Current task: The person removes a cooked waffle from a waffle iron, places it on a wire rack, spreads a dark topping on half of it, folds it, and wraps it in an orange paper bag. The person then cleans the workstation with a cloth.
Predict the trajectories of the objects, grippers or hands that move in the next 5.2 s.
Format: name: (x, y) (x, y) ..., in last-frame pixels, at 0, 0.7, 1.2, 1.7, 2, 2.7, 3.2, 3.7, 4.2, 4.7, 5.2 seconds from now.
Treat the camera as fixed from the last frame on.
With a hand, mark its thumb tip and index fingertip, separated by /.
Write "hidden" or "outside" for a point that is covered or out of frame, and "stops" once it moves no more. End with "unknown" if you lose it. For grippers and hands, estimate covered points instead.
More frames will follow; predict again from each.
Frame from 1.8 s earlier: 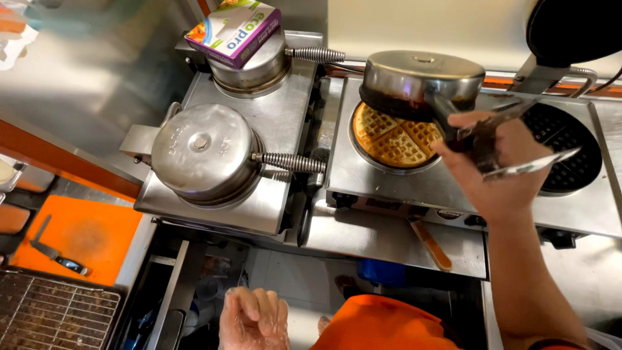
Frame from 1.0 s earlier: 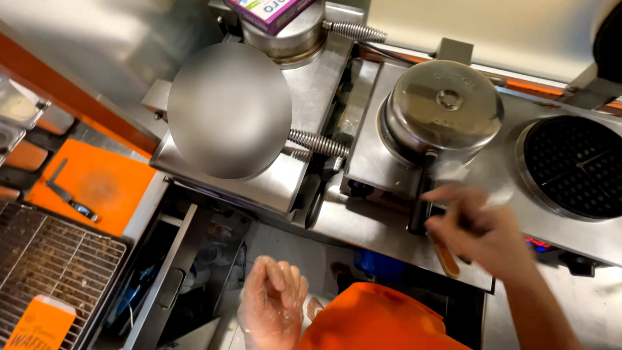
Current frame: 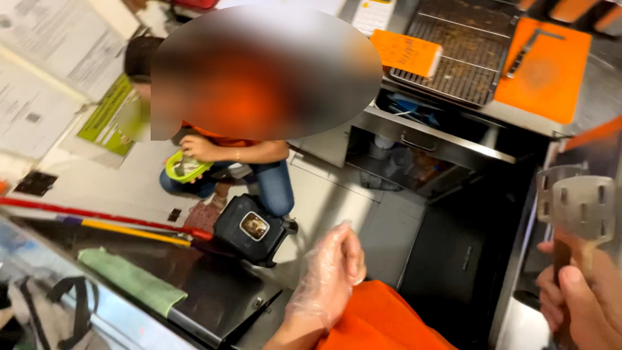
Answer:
metal slotted tongs: (575, 233) (469, 254) outside outside hidden outside outside outside hidden hidden hidden
left hand: (344, 223)/(347, 250) (344, 219)/(354, 220) (367, 221)/(379, 215) (491, 248)/(500, 256) (516, 298)/(520, 305) outside outside outside outside outside outside
right hand: (564, 267)/(552, 248) (460, 293)/(480, 254) (529, 289)/(548, 266) outside outside outside unknown

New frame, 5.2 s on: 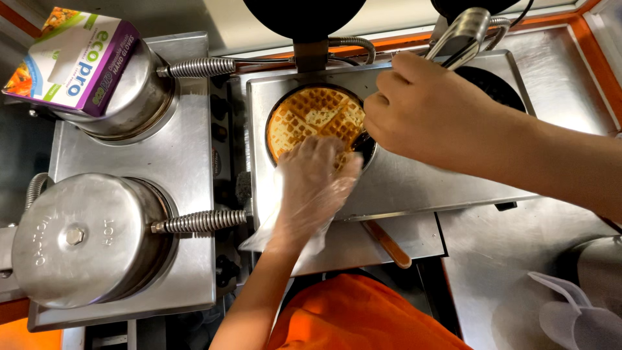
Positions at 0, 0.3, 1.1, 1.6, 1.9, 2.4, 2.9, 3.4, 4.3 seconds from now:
metal slotted tongs: (452, 49) (445, 64) (396, 105) (372, 125) (356, 113) (256, 248) outside outside outside
round golden waffle: (317, 124) (313, 128) (309, 114) (321, 122) (316, 116) (290, 138) outside outside outside
left hand: (353, 159)/(340, 157) (345, 147)/(338, 144) (328, 137)/(297, 124) (312, 139)/(300, 129) (316, 114)/(288, 100) (182, 180)/(252, 126) outside outside outside
right hand: (401, 110)/(413, 117) (403, 115)/(408, 115) (394, 88)/(389, 83) (368, 147)/(361, 117) (359, 125)/(362, 108) (398, 191)/(389, 156) outside outside outside

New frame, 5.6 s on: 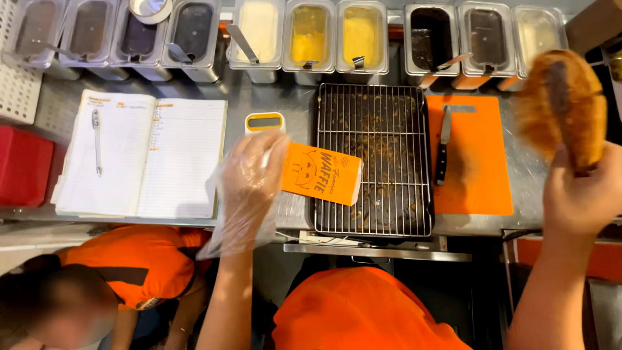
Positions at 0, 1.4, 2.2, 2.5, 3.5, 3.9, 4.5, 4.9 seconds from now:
metal slotted tongs: (569, 131) (396, 216) (419, 211) (422, 228) (548, 175) (567, 178) (520, 182) (395, 217)
round golden waffle: (564, 109) (367, 221) (387, 196) (382, 221) (572, 138) (559, 151) (501, 155) (356, 226)
orange paper waffle bag: (319, 173) (312, 182) (312, 182) (312, 182) (312, 182) (306, 166) (283, 139) (281, 136)
left hand: (283, 143)/(285, 136) (273, 212)/(270, 199) (364, 188)/(366, 173) (381, 228)/(381, 217) (301, 214)/(293, 195) (300, 179)/(299, 175) (282, 164)/(282, 156) (284, 182)/(290, 171)
right hand: (560, 150)/(571, 148) (406, 237)/(413, 230) (422, 225)/(420, 208) (418, 249)/(416, 222) (530, 190)/(542, 191) (547, 206)/(558, 206) (523, 200)/(535, 202) (418, 233)/(422, 229)

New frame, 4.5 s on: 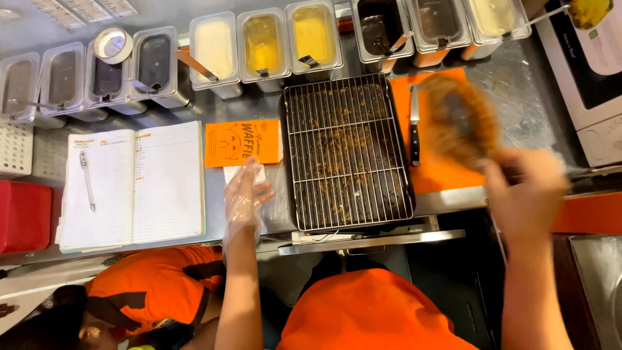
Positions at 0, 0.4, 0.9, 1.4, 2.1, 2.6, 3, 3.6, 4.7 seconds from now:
metal slotted tongs: (481, 146) (362, 201) (383, 175) (382, 215) (407, 200) (406, 181) (402, 199) (427, 174) (412, 208)
round golden waffle: (459, 122) (327, 216) (350, 173) (333, 158) (336, 168) (330, 164) (334, 165) (331, 170) (338, 179)
left hand: (248, 167)/(251, 159) (243, 183)/(251, 172) (319, 174)/(298, 148) (350, 144)/(326, 116) (350, 169)/(358, 138) (362, 166)/(360, 136) (363, 165)/(387, 133) (357, 184)/(375, 151) (358, 146)/(326, 123)
right hand: (488, 164)/(498, 163) (386, 213)/(390, 208) (395, 190)/(401, 189) (398, 223)/(396, 210) (424, 210)/(419, 198) (418, 189)/(416, 179) (410, 210)/(406, 199) (440, 184)/(435, 173) (427, 216)/(419, 205)

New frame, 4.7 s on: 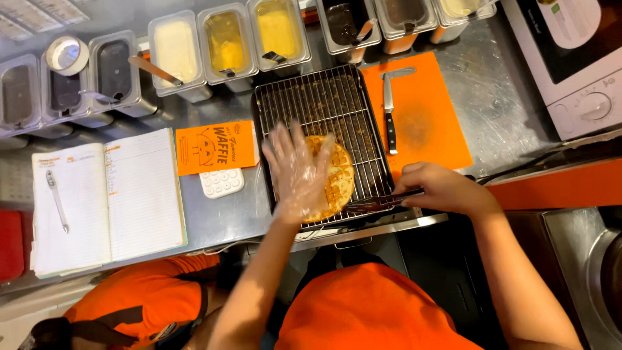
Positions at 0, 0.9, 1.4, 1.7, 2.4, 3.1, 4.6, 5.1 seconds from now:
metal slotted tongs: (391, 200) (395, 216) (391, 204) (374, 204) (391, 159) (364, 195) (413, 145) (409, 158)
round golden waffle: (316, 178) (318, 175) (317, 173) (323, 170) (354, 138) (324, 168) (402, 144) (385, 161)
left hand: (332, 143)/(298, 122) (339, 162)/(330, 132) (327, 142)/(314, 142) (284, 159)/(289, 155) (284, 202)/(293, 196) (295, 184)/(297, 172) (269, 192)/(271, 186) (275, 184)/(287, 175)
right hand: (406, 207)/(398, 196) (409, 229)/(409, 216) (401, 221)/(403, 206) (377, 212)/(371, 209) (396, 188)/(402, 183) (367, 217)/(369, 208) (420, 176)/(432, 169) (418, 189)/(420, 177)

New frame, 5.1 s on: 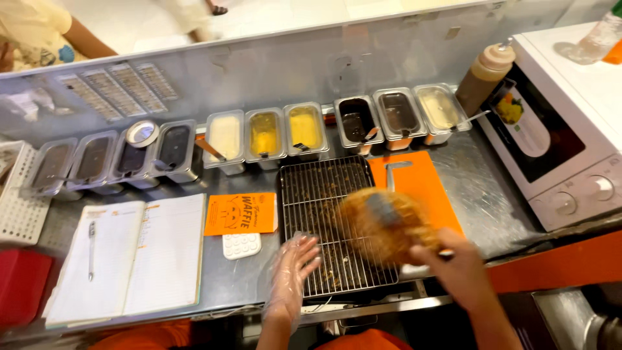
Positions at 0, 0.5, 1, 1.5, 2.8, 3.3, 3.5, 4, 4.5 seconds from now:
metal slotted tongs: (408, 231) (382, 227) (428, 211) (436, 220) stops
round golden waffle: (387, 227) (328, 255) (313, 253) (310, 234) (344, 160) (336, 151) (330, 170) (323, 217) (325, 219)
metal spreading spatula: (370, 134) (370, 134) (370, 134) (354, 122) (377, 107) (367, 126) (362, 162) (366, 220) (361, 218)
left hand: (292, 243)/(301, 238) (303, 247)/(327, 238) (318, 257)/(310, 240) (282, 228)/(298, 220) (314, 146)/(341, 148) (305, 138)/(330, 138) (298, 156)/(316, 155) (302, 189)/(298, 187) (316, 198)/(315, 185)
right hand: (416, 251)/(417, 241) (389, 246)/(394, 228) (425, 216)/(442, 200) (364, 138)/(365, 138) (402, 105)/(398, 109) (394, 130)/(390, 127) (391, 176)/(380, 163) (389, 238)/(381, 220) (377, 233)/(367, 218)

